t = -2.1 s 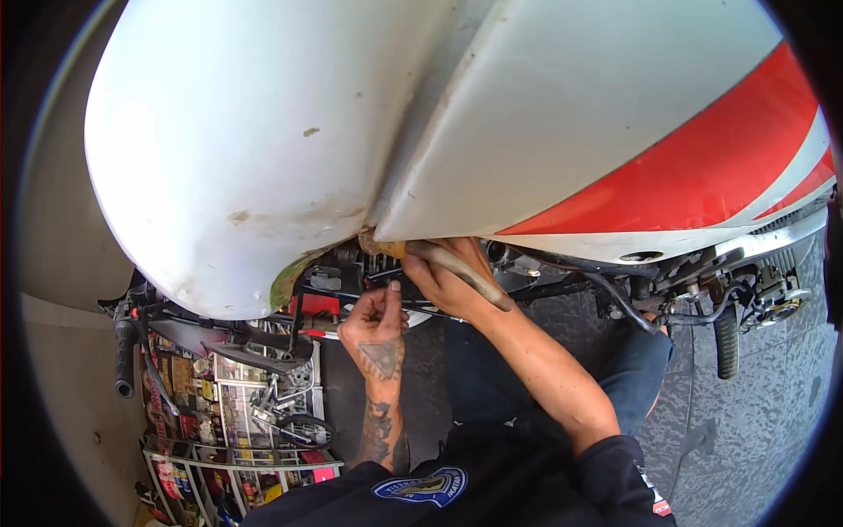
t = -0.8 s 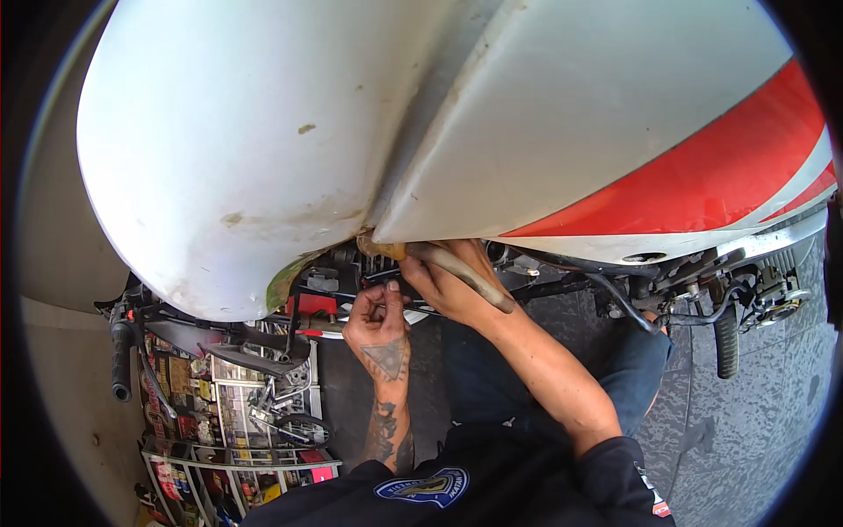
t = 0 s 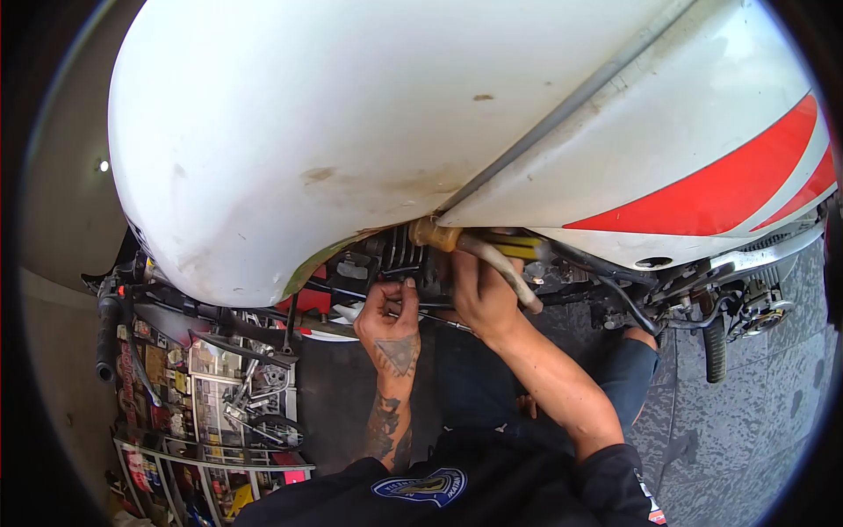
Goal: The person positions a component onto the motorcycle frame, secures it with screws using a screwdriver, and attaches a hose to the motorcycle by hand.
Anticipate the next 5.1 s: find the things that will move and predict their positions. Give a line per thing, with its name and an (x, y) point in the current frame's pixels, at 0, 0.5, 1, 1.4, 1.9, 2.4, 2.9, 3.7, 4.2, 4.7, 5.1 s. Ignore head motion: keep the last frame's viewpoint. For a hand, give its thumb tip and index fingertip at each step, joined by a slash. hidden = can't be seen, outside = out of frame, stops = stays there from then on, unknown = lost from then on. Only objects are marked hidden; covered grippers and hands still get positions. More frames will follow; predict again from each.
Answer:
yellow-handled screwdriver: (511, 246) (501, 238) (488, 243) (478, 247) (466, 251) (567, 314) (442, 312) (436, 313) (432, 313) (432, 311) (566, 326)
right hand: (445, 252)/(437, 237) (439, 254)/(434, 244) (434, 259)/(425, 245) (439, 258)/(424, 241) (430, 281)/(406, 248) (532, 310)/(522, 298) (427, 322)/(425, 320) (421, 323)/(419, 305) (414, 324)/(409, 308) (419, 323)/(411, 309) (523, 305)/(501, 301)

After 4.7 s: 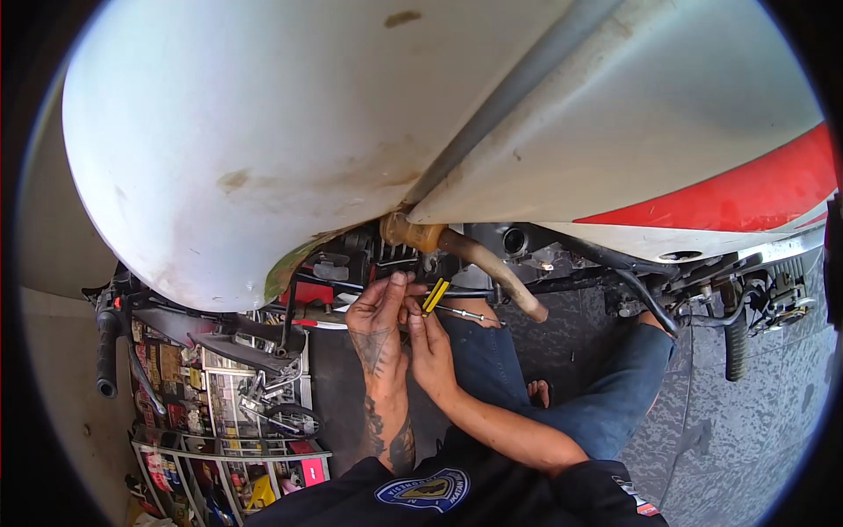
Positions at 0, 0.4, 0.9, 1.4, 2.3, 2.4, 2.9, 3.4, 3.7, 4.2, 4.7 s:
yellow-handled screwdriver: (431, 302) (575, 325) (466, 230) hidden hidden hidden hidden hidden hidden hidden hidden
right hand: (418, 316)/(409, 300) (526, 301)/(500, 297) (429, 251)/(405, 230) (425, 242)/(424, 254) (425, 244)/(415, 248) (425, 241)/(413, 244) (419, 244)/(412, 233) (408, 250)/(400, 236) (409, 242)/(400, 230) (417, 242)/(413, 236) (406, 251)/(387, 228)

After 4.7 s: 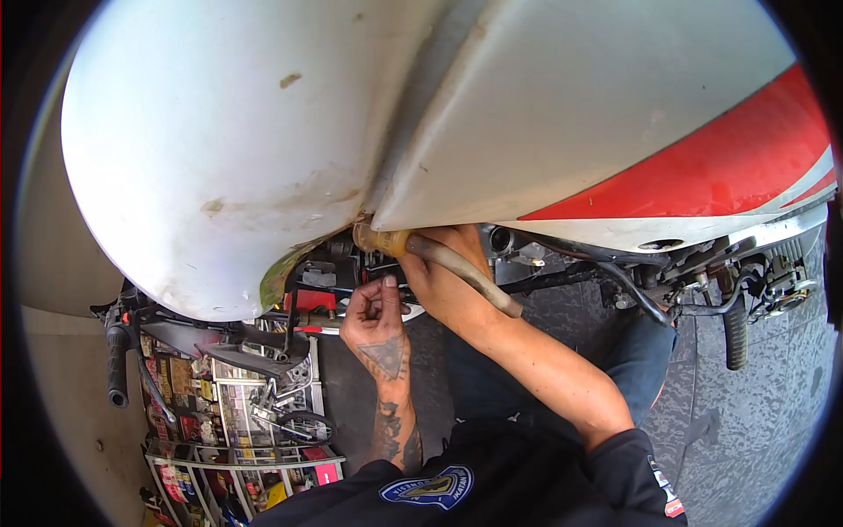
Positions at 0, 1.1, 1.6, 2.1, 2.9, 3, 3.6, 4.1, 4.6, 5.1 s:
yellow-handled screwdriver: hidden hidden hidden hidden hidden hidden hidden (497, 248) (468, 261) (449, 251)
black cover with red stripe: (378, 265) (375, 264) (377, 265) (377, 264) (380, 262) (378, 263) (377, 265) (379, 269) (372, 279) (393, 274)
left hand: (389, 277)/(390, 284) (386, 277)/(381, 285) (389, 280)/(383, 283) (394, 276)/(394, 283) (391, 275)/(406, 280) (393, 277)/(401, 283) (388, 276)/(389, 283) (391, 278)/(386, 287) (401, 291)/(393, 293) (394, 305)/(395, 293)
right hand: (395, 256)/(375, 235) (394, 246)/(394, 241) (401, 246)/(397, 240) (398, 243)/(396, 240) (404, 245)/(400, 242) (402, 245)/(399, 242) (394, 247)/(387, 234) (411, 263)/(404, 257) (432, 286)/(439, 261) (406, 265)/(418, 252)

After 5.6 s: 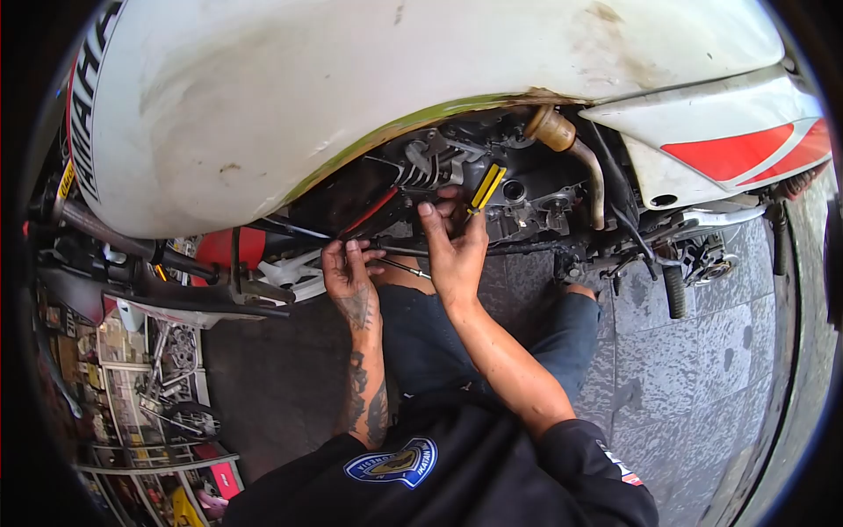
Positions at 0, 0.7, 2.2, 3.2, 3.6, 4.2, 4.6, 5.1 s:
yellow-handled screwdriver: (481, 198) (394, 199) (389, 201) (489, 307) (464, 339) (447, 351) stops
black cover with red stripe: (367, 211) (361, 217) (368, 214) (387, 201) (384, 209) (354, 239) (351, 237) (352, 226)
left hand: (351, 242)/(349, 238) (352, 242)/(345, 233) (355, 240)/(349, 233) (367, 239)/(365, 231) (370, 242)/(372, 238) (362, 245)/(373, 240) (359, 246)/(371, 241) (363, 237)/(369, 230)
right hand: (428, 208)/(444, 196) (406, 224)/(430, 212) (402, 224)/(432, 219) (488, 317)/(495, 320) (473, 345)/(474, 344) (457, 352)/(456, 345) (500, 347)/(501, 340) (502, 343)/(508, 334)

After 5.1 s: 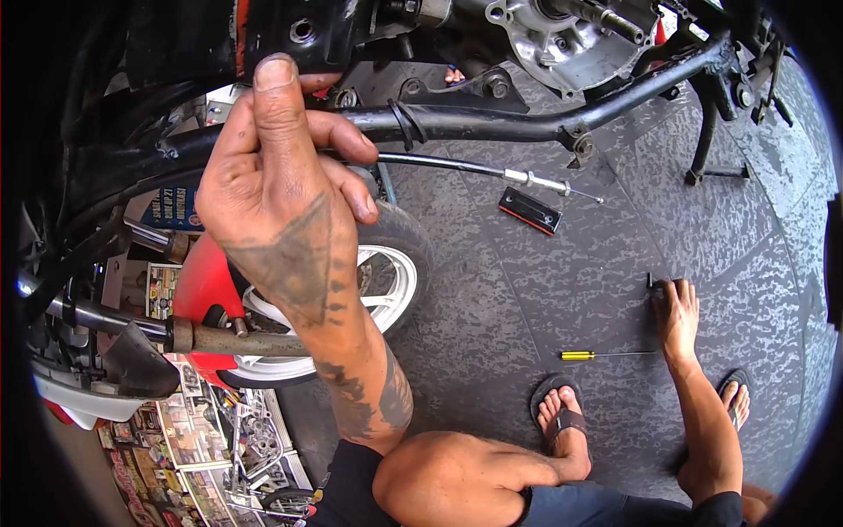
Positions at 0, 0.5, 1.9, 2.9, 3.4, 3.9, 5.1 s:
yellow-handled screwdriver: (590, 354) (590, 354) (590, 354) (590, 354) (599, 357) (487, 309) (325, 235)
black cover with red stripe: (250, 36) (243, 36) (244, 24) outside stops
small dark screw: (649, 279) (630, 273) (625, 250) hidden hidden hidden hidden
left hand: (293, 54)/(332, 78) (276, 48)/(335, 79) (279, 56)/(337, 82) (545, 341)/(541, 325) (593, 360)/(593, 346) (484, 322)/(495, 309) (342, 242)/(343, 218)
right hand: (663, 300)/(667, 283) (640, 303)/(641, 275) (629, 260)/(628, 253) (339, 5)/(379, 16) (291, 46)/(351, 63) (335, 24)/outside outside

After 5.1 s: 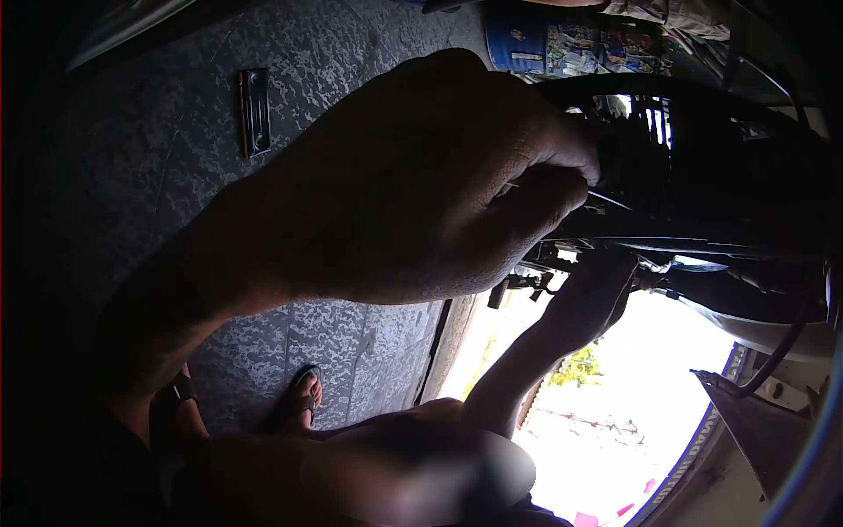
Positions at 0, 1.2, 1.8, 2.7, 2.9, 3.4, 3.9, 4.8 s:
left hand: (568, 202)/(577, 185) (582, 203)/(583, 196) (611, 206)/(601, 195) (642, 212)/(621, 194) (650, 215)/(624, 192) (658, 223)/(629, 193) (629, 210)/(597, 168) (630, 203)/(630, 184)
right hand: (603, 258)/(611, 251) (607, 265)/(615, 256) (601, 260)/(617, 252) (613, 261)/(620, 246) (632, 262)/(614, 248) (636, 267)/(625, 244) (632, 263)/(618, 243) (618, 288)/(609, 273)

